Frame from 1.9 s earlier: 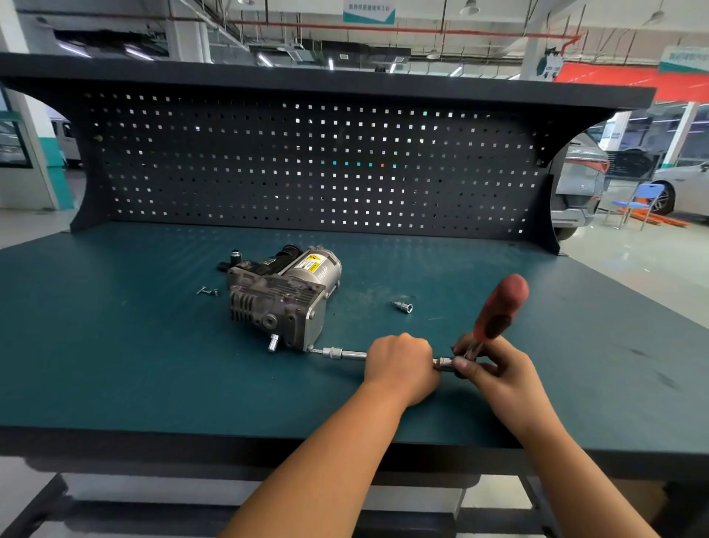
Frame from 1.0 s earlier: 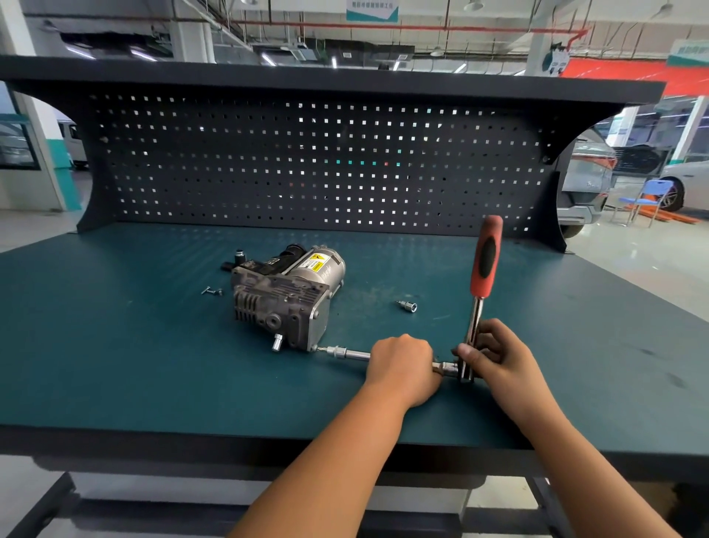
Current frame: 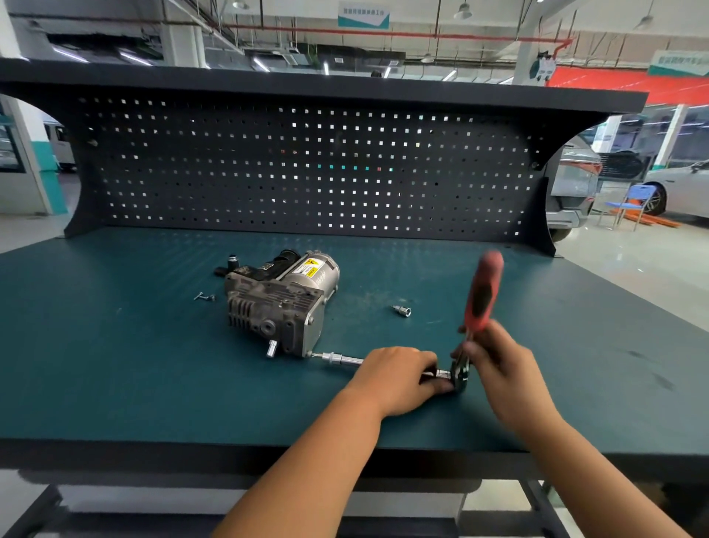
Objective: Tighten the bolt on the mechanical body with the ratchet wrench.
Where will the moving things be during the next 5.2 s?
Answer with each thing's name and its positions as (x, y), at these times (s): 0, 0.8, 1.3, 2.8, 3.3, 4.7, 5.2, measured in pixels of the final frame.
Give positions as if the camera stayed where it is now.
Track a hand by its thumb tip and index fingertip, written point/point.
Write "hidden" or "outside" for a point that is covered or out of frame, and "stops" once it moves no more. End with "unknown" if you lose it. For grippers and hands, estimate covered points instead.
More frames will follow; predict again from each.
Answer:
ratchet wrench with red handle and extension bar: (465, 349) (455, 375) (453, 350) (458, 339) (465, 357) (458, 342) (453, 349)
left hand: (451, 377)/(427, 372) (434, 368)/(427, 368) (446, 372)/(434, 368) (451, 382)/(443, 366) (447, 369)/(434, 371) (449, 375)/(439, 372) (449, 382)/(435, 371)
right hand: (462, 341)/(458, 339) (442, 379)/(439, 376) (451, 340)/(440, 345) (449, 324)/(444, 334) (459, 364)/(455, 352) (447, 343)/(444, 332) (444, 342)/(443, 355)

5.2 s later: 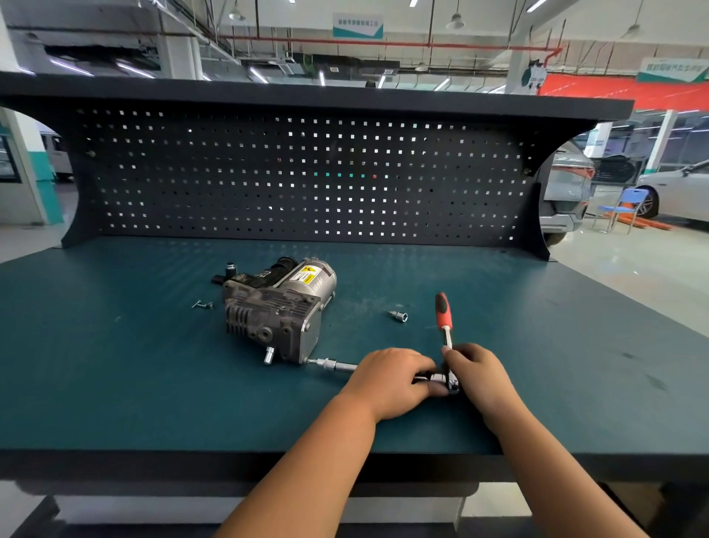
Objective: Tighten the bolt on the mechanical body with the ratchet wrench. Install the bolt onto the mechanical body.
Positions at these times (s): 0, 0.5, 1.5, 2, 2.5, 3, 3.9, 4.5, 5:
ratchet wrench with red handle and extension bar: (449, 353) (456, 342) (467, 336) (467, 340) (466, 337) (489, 336) (445, 334) (445, 336) (441, 351)
small silver bolt: (208, 306) (208, 306) (208, 306) (208, 306) (208, 306) (208, 306) (208, 306) (218, 305) (225, 271)
left hand: (446, 385)/(432, 375) (437, 380)/(439, 355) (448, 376)/(432, 365) (449, 382)/(428, 376) (345, 320)/(325, 286) (324, 325)/(310, 289) (191, 316)/(186, 299) (219, 309)/(215, 304) (224, 279)/(230, 267)
right hand: (440, 346)/(439, 359) (439, 343)/(428, 352) (454, 336)/(450, 359) (455, 334)/(453, 364) (455, 332)/(451, 364) (478, 329)/(469, 355) (429, 331)/(431, 357) (428, 331)/(432, 358) (434, 350)/(446, 351)

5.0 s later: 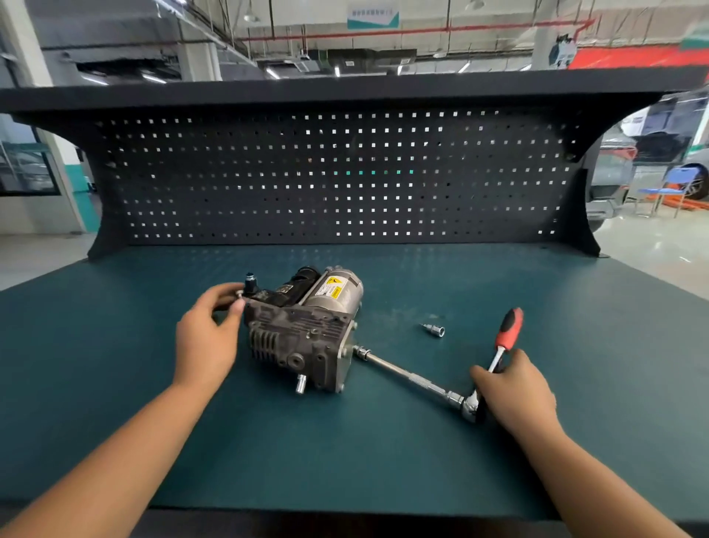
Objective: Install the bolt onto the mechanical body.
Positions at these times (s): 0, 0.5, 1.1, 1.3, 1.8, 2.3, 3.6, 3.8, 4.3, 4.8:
small silver bolt: (239, 295) (383, 325) (365, 349) (370, 355) (354, 359) (353, 355) (350, 358) (352, 356) (351, 358) (350, 361)
left hand: (240, 299)/(247, 286) (377, 332)/(381, 294) (353, 342)/(341, 307) (324, 314)/(338, 304) stops
right hand: (480, 373)/(493, 374) (385, 332)/(381, 321) (367, 356)/(373, 352) (374, 358)/(370, 357) (359, 360)/(353, 356) (356, 357)/(355, 354) (353, 359)/(355, 356) (355, 353)/(353, 354) (353, 359)/(351, 354) (349, 360)/(348, 349)

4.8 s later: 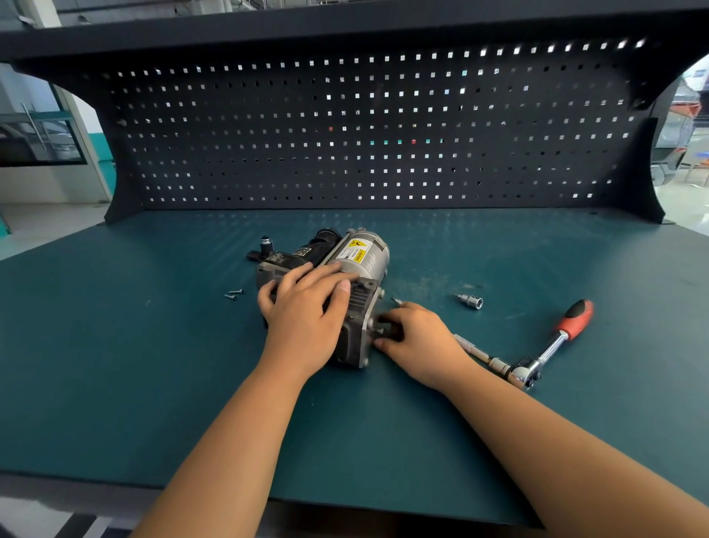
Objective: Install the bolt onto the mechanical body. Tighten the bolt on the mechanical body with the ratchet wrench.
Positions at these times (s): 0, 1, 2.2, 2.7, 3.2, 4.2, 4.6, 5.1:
ratchet wrench with red handle and extension bar: (539, 362) (538, 364) (591, 316) (594, 312) (588, 320) (588, 318) (592, 320) (584, 340)
left hand: (342, 277)/(359, 271) (337, 270)/(346, 254) (522, 350)/(511, 339) (520, 351)/(510, 338) (518, 354)/(506, 345) (536, 372)/(504, 353) (538, 349)/(501, 351) (533, 347)/(499, 347)
right hand: (374, 333)/(373, 320) (534, 334)/(574, 333) (583, 261)/(575, 291) (607, 258)/(579, 291) (600, 259)/(575, 296) (567, 278)/(548, 309) (574, 323)/(552, 323) (557, 350)/(558, 346)

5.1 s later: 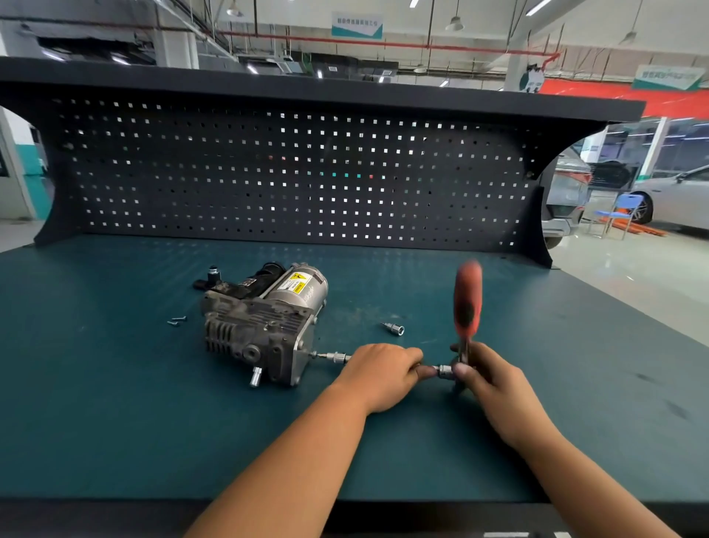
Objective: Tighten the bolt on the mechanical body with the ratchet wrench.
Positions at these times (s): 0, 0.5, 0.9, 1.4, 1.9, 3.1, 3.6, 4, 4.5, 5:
ratchet wrench with red handle and extension bar: (462, 355) (463, 345) (461, 352) (462, 372) (454, 348) (453, 381) (452, 334) (459, 358) (456, 354) (452, 360)
left hand: (434, 364)/(411, 366) (439, 367)/(410, 374) (439, 375)/(405, 371) (437, 362)/(410, 369) (432, 364)/(409, 368) (436, 359)/(404, 369) (435, 365)/(407, 373) stops
right hand: (451, 365)/(449, 362) (450, 377)/(443, 359) (446, 373)/(445, 356) (452, 392)/(446, 366) (444, 351)/(448, 373) (438, 390)/(439, 354) (440, 366)/(437, 362) (443, 360)/(449, 354) (440, 367)/(447, 362) (446, 350)/(451, 339)

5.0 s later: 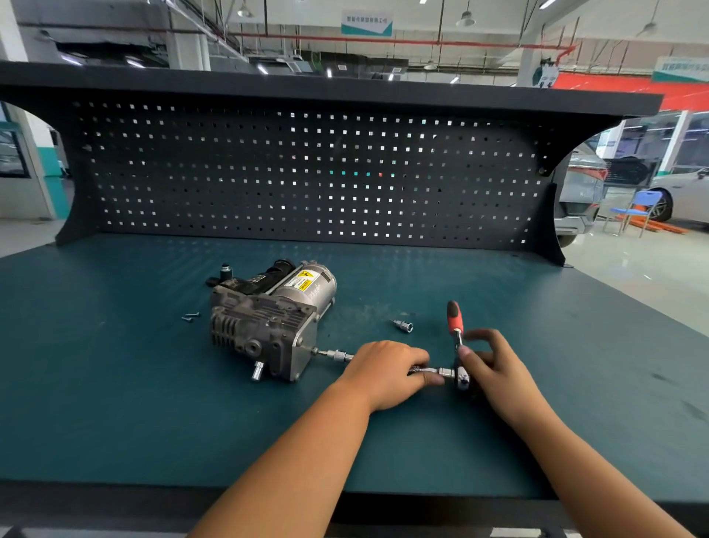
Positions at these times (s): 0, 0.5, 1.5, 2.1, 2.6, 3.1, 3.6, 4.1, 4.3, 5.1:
ratchet wrench with red handle and extension bar: (461, 357) (465, 365) (465, 380) (465, 349) (460, 363) (462, 372) (464, 374) (461, 349) stops
left hand: (444, 374)/(415, 371) (443, 371)/(406, 375) (435, 360)/(422, 358) (445, 382)/(417, 366) (436, 365)/(415, 367) (430, 363)/(421, 366) (439, 364)/(418, 371) (447, 377)/(409, 373) (448, 380)/(422, 373) (445, 376)/(429, 374)
right hand: (455, 347)/(460, 336) (457, 361)/(460, 342) (455, 385)/(451, 356) (444, 354)/(468, 389) (441, 387)/(450, 366) (447, 391)/(456, 367) (445, 397)/(459, 370) (451, 355)/(454, 369) (449, 357)/(455, 367) (448, 360)/(456, 354)

